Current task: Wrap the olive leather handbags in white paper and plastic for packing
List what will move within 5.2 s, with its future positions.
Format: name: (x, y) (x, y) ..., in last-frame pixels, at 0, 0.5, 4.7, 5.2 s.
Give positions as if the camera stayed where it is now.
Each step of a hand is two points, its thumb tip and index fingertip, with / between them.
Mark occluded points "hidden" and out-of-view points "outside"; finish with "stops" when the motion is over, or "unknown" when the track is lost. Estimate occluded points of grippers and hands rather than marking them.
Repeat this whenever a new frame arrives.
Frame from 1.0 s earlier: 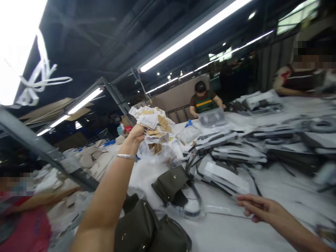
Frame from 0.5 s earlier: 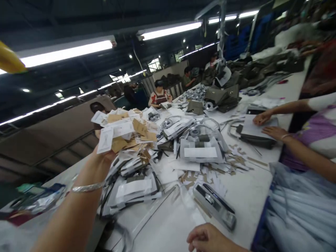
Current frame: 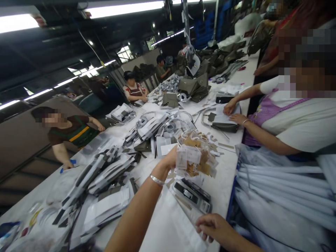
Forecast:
bunch of white and brown paper tags: (195, 155) (201, 167) hidden hidden
olive handbag wrapped in white paper: (158, 128) (158, 128) (158, 128) (148, 135)
left hand: (193, 154)/(193, 150) (196, 158)/(195, 155) (128, 186)/(132, 182) (146, 142)/(140, 137)
right hand: (197, 227)/(195, 227) (214, 194)/(209, 188) (146, 136)/(146, 134) unknown

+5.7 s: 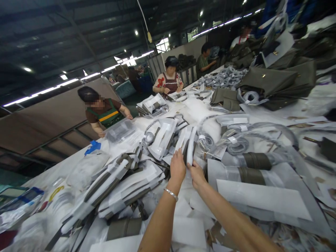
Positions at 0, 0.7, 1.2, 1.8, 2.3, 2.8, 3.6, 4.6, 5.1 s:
olive handbag wrapped in white paper: (187, 146) (174, 142) (173, 141) (173, 142) (172, 141) (172, 142) (178, 142) outside outside
left hand: (182, 157)/(181, 149) (175, 154)/(162, 145) (171, 155)/(165, 152) (170, 155)/(165, 152) (169, 154)/(163, 152) (169, 155)/(163, 152) (174, 161)/(170, 155) unknown
right hand: (186, 161)/(185, 158) (173, 169)/(171, 158) (189, 161)/(189, 157) (184, 158)/(187, 162) (190, 161)/(192, 159) (185, 169)/(187, 167) (176, 151)/(174, 152) unknown

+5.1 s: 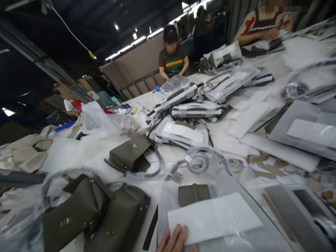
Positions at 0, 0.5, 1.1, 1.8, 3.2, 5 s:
olive handbag wrapped in white paper: (249, 196) (207, 248) (206, 251) outside (203, 240) (203, 242)

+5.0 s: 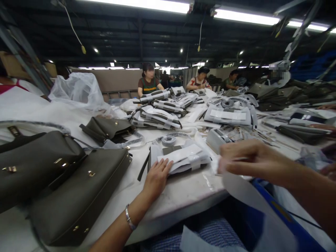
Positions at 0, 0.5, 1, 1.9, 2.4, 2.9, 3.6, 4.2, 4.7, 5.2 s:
olive handbag wrapped in white paper: (180, 158) (177, 158) (179, 158) (179, 156) (175, 143) (168, 134) (170, 134) (181, 155) (175, 163) (174, 163)
white wrapping paper strip: (252, 200) (188, 170) (185, 166) (188, 176) (194, 176) (190, 185) (177, 181) (178, 179) (160, 145) hidden
left hand: (166, 172)/(173, 162) (167, 172)/(172, 162) (166, 172)/(172, 162) (169, 179)/(172, 162) (157, 165)/(159, 146) (153, 152)/(150, 136) (156, 154)/(155, 137) (169, 173)/(176, 161) (173, 178)/(180, 170) (176, 178)/(181, 170)
right hand: (207, 166)/(209, 171) (168, 143)/(167, 138) (185, 171)/(187, 171) (188, 171)/(186, 173) (199, 186)/(196, 190) (185, 179)/(185, 168) (163, 180)/(159, 167) (184, 179)/(179, 179) (157, 146)/(159, 146) unknown

